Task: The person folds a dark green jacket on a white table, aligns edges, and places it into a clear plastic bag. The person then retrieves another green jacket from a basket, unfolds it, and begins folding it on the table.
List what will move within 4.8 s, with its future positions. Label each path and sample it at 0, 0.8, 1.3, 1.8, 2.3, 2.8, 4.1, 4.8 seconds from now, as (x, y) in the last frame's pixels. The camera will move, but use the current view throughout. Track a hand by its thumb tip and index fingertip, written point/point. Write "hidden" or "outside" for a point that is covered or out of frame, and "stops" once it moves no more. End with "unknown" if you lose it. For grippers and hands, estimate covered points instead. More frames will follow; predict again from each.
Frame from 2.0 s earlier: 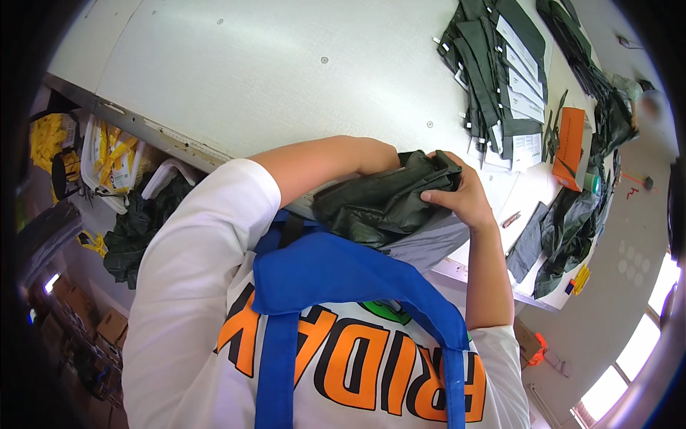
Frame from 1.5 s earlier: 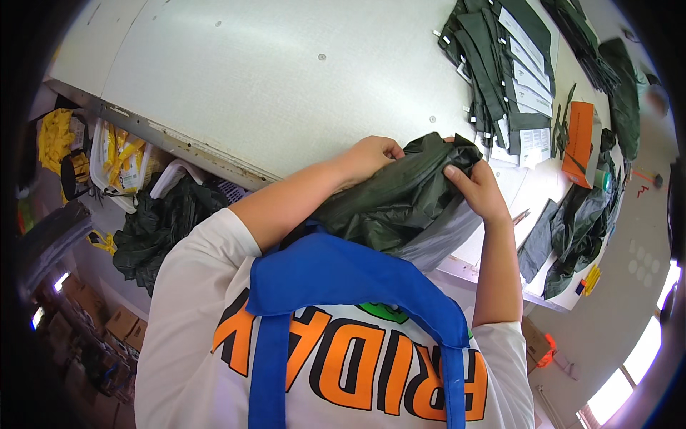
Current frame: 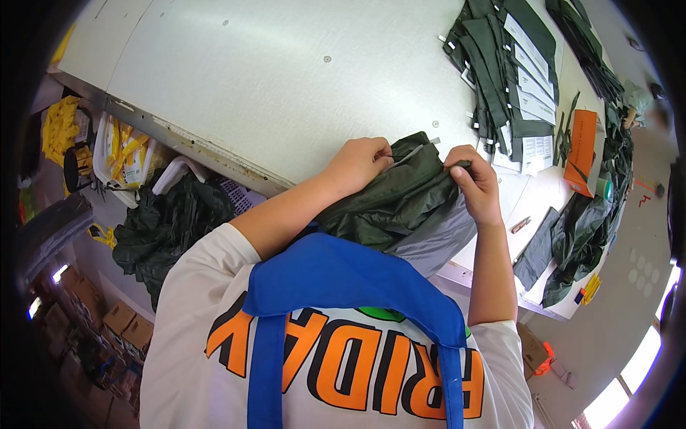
folded dark green jacket: (391, 202) (389, 199) (392, 210) (391, 203) (385, 205) (376, 206) (440, 171) (431, 167)
green zip pouch with printed POSEIDON front: (437, 236) (438, 233) (429, 238) (425, 232) (422, 217) (423, 206) (470, 194) (461, 190)
left hand: (389, 161)/(385, 158) (388, 158)/(384, 157) (405, 151)/(400, 149) (399, 149)/(397, 146) (410, 155)/(416, 147) (362, 170)/(365, 169) (417, 148)/(420, 156) (402, 169)/(397, 165)
right hand: (449, 171)/(447, 166) (443, 179)/(431, 153) (420, 169)/(420, 156) (413, 159)/(431, 151) (419, 151)/(436, 130) (419, 152)/(436, 128) (448, 193)/(444, 163) (407, 199)/(418, 171)

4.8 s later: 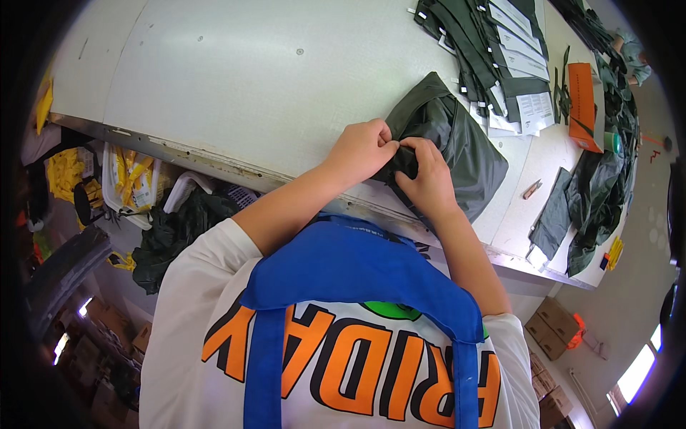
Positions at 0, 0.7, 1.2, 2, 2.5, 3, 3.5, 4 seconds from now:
green zip pouch with printed POSEIDON front: (456, 156) (452, 153) (449, 150) (437, 152) (430, 140) (427, 141) (422, 149) (407, 161)
left hand: (391, 144)/(386, 141) (393, 145)/(392, 147) (391, 151)/(390, 152) (390, 129)/(384, 122) (383, 135)/(382, 122) (389, 111)/(371, 81) (384, 122)/(374, 108) (386, 153)/(380, 124)
right hand: (402, 174)/(407, 143) (416, 180)/(413, 162) (401, 180)/(403, 169) (415, 124)/(435, 103) (401, 118)/(411, 95) (390, 132)/(413, 101) (388, 140)/(403, 113) (383, 158)/(392, 126)

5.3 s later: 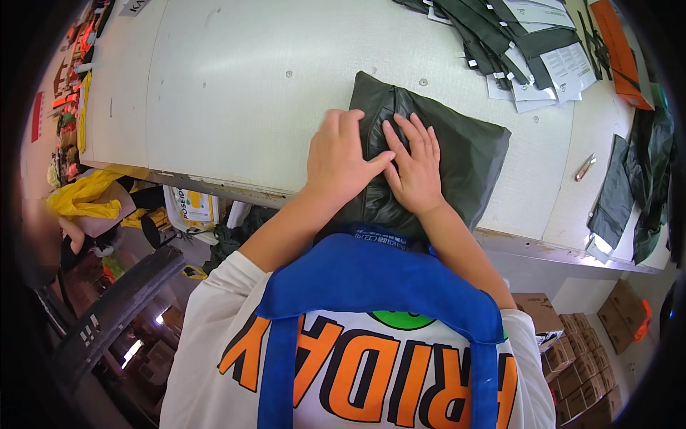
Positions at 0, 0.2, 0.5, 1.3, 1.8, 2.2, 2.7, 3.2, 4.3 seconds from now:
green zip pouch with printed POSEIDON front: (423, 163) (424, 161) (426, 161) (430, 156) (432, 158) (434, 152) (436, 146) (445, 153) (466, 250)
left hand: (383, 148)/(360, 112) (361, 139)/(351, 127) (378, 141)/(371, 129) (396, 137)/(391, 127) (400, 138)/(396, 127) (400, 133)/(397, 123) (385, 219)/(381, 175) (408, 187)/(396, 135) (418, 293)/(443, 242)
right hand: (387, 161)/(390, 122) (387, 167)/(384, 132) (382, 169)/(380, 143) (394, 187)/(406, 163) (387, 217)/(393, 204) (383, 226)/(381, 221) (387, 152)/(393, 153) (426, 154)/(442, 121) (479, 362)/(494, 324)

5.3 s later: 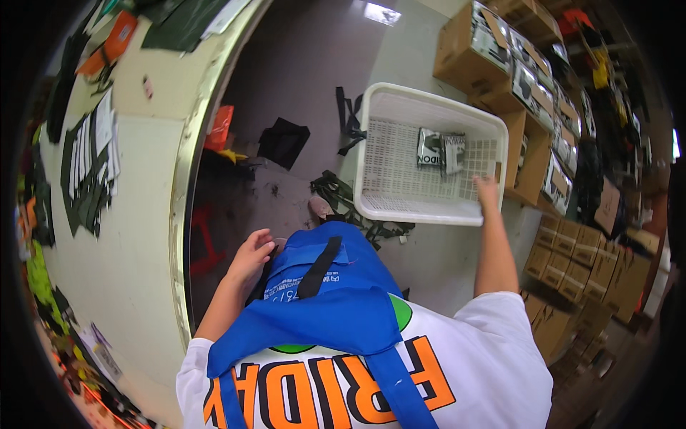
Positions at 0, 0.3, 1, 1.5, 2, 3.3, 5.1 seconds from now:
dark green hooded jacket with mesh lining: hidden hidden (317, 342) (323, 369) (289, 423) (118, 338) (124, 319)
left hand: (274, 243)/(271, 229) outside/(214, 404) (305, 329)/(305, 344) (313, 355)/(316, 357) outside/(296, 428) (164, 386)/(163, 387) (159, 317)/(145, 312)
right hand: (471, 176)/(483, 176) (311, 235)/(306, 220) (177, 332)/(159, 333) (226, 354)/(212, 364) (264, 416)/(270, 414) (72, 233)/(79, 231) unknown

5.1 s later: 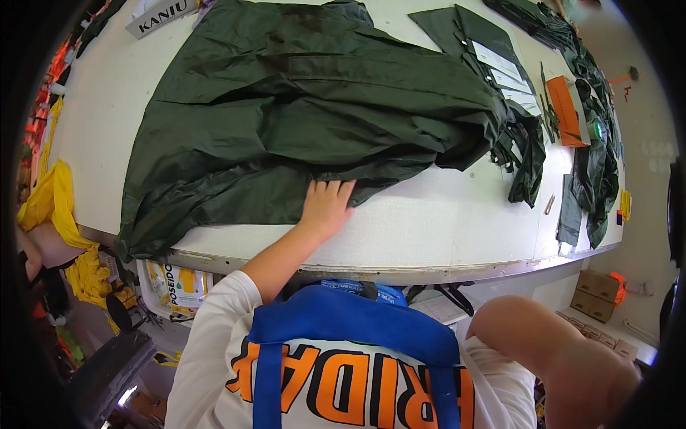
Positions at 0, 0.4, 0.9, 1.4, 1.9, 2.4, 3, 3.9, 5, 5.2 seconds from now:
dark green hooded jacket with mesh lining: (311, 113) (325, 104) (351, 119) (342, 109) (327, 80) (309, 70) (307, 99) (329, 136) (337, 149) (341, 144)
left hand: (349, 209)/(354, 183) (283, 183)/(289, 171) unknown

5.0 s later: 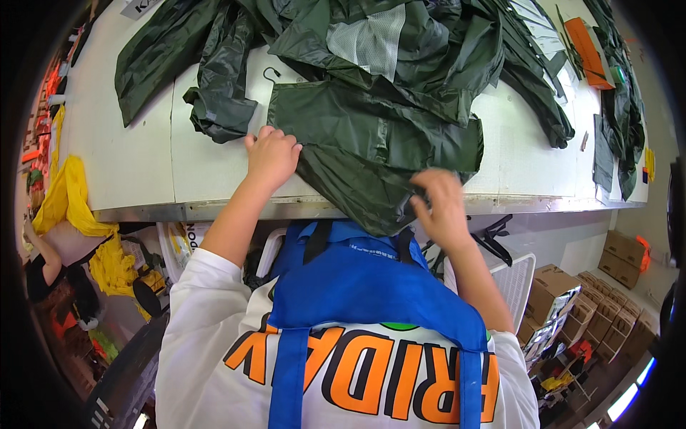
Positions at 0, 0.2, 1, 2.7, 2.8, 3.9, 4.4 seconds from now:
dark green hooded jacket with mesh lining: (364, 70) (368, 67) (373, 71) (388, 79) (388, 79) (362, 109) (384, 86)
small thread snips: (584, 140) (584, 140) (584, 140) (581, 143) (581, 150) (480, 102) (459, 109)
left hand: (297, 147)/(290, 149) (293, 143)/(286, 130) (367, 172)/(374, 154) (362, 181)/(370, 153) (367, 176)/(373, 150) (435, 115)/(425, 112) (437, 122)/(433, 120)
right hand: (418, 199)/(421, 182) (443, 175)/(451, 155) (454, 173)/(485, 174) (573, 148)/(577, 150) (575, 156)/(578, 157) (480, 120)/(483, 105) (466, 126)/(466, 111)

